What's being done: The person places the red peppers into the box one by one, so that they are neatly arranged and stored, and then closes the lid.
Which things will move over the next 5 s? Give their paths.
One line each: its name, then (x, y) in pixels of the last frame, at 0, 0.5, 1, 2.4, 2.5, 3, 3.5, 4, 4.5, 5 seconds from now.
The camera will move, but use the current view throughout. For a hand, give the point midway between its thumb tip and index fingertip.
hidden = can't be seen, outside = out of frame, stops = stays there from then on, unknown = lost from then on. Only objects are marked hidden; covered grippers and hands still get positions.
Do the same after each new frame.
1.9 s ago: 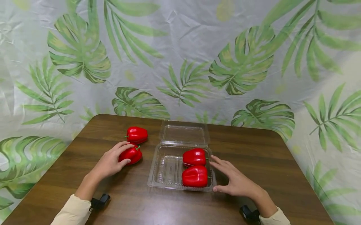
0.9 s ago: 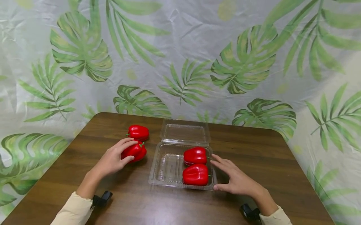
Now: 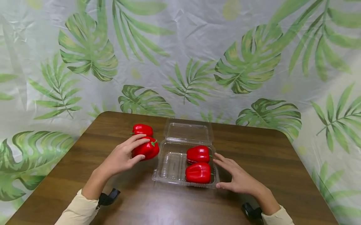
red bell pepper: (146, 149) (150, 148) (158, 148) (171, 150) (172, 150) (174, 152) (175, 152) stops
left hand: (150, 148) (155, 148) (163, 148) (177, 150) (178, 150) (181, 152) stops

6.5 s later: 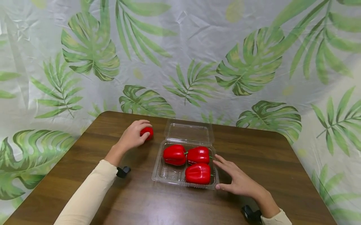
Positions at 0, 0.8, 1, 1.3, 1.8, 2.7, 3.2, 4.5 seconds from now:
left hand: (153, 129) (146, 126) (146, 128) (145, 129) (145, 131) (148, 129) (146, 131) (149, 135)

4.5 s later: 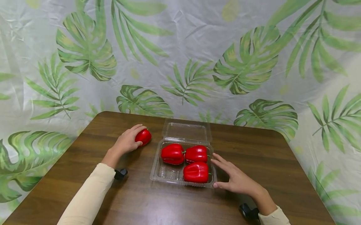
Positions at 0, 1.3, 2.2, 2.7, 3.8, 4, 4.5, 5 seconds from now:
red bell pepper: (143, 137) (143, 137) (158, 146) (167, 159) (170, 171) stops
left hand: (147, 134) (148, 136) (166, 145) (172, 157) (175, 168) stops

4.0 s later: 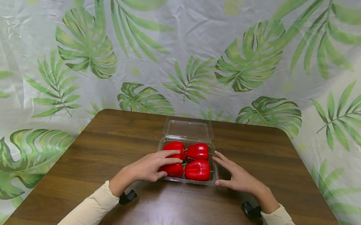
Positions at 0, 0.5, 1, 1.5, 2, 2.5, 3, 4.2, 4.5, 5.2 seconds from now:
left hand: (177, 167) (177, 166) (177, 168) (177, 168) (178, 168) (166, 160) (158, 155) (164, 126) (165, 126) (167, 126)

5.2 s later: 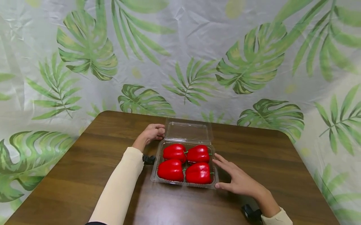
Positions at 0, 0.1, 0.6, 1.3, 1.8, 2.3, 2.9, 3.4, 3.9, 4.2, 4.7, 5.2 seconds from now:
left hand: (168, 128) (168, 128) (167, 121) (166, 114) stops
right hand: (215, 171) (215, 171) (215, 171) (214, 171) (214, 171) (214, 171) (222, 149) (220, 127) (214, 121) (216, 119) stops

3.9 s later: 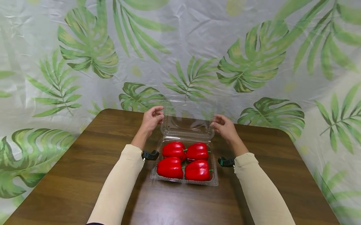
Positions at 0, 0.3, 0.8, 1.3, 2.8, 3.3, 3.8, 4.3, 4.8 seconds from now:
left hand: (166, 112) (166, 112) (167, 112) (167, 112) (164, 110) (165, 112) (164, 116) (163, 119) (164, 120)
right hand: (215, 119) (216, 117) (217, 117) (218, 117) (221, 124) (222, 127) (225, 122) (225, 124) (227, 125)

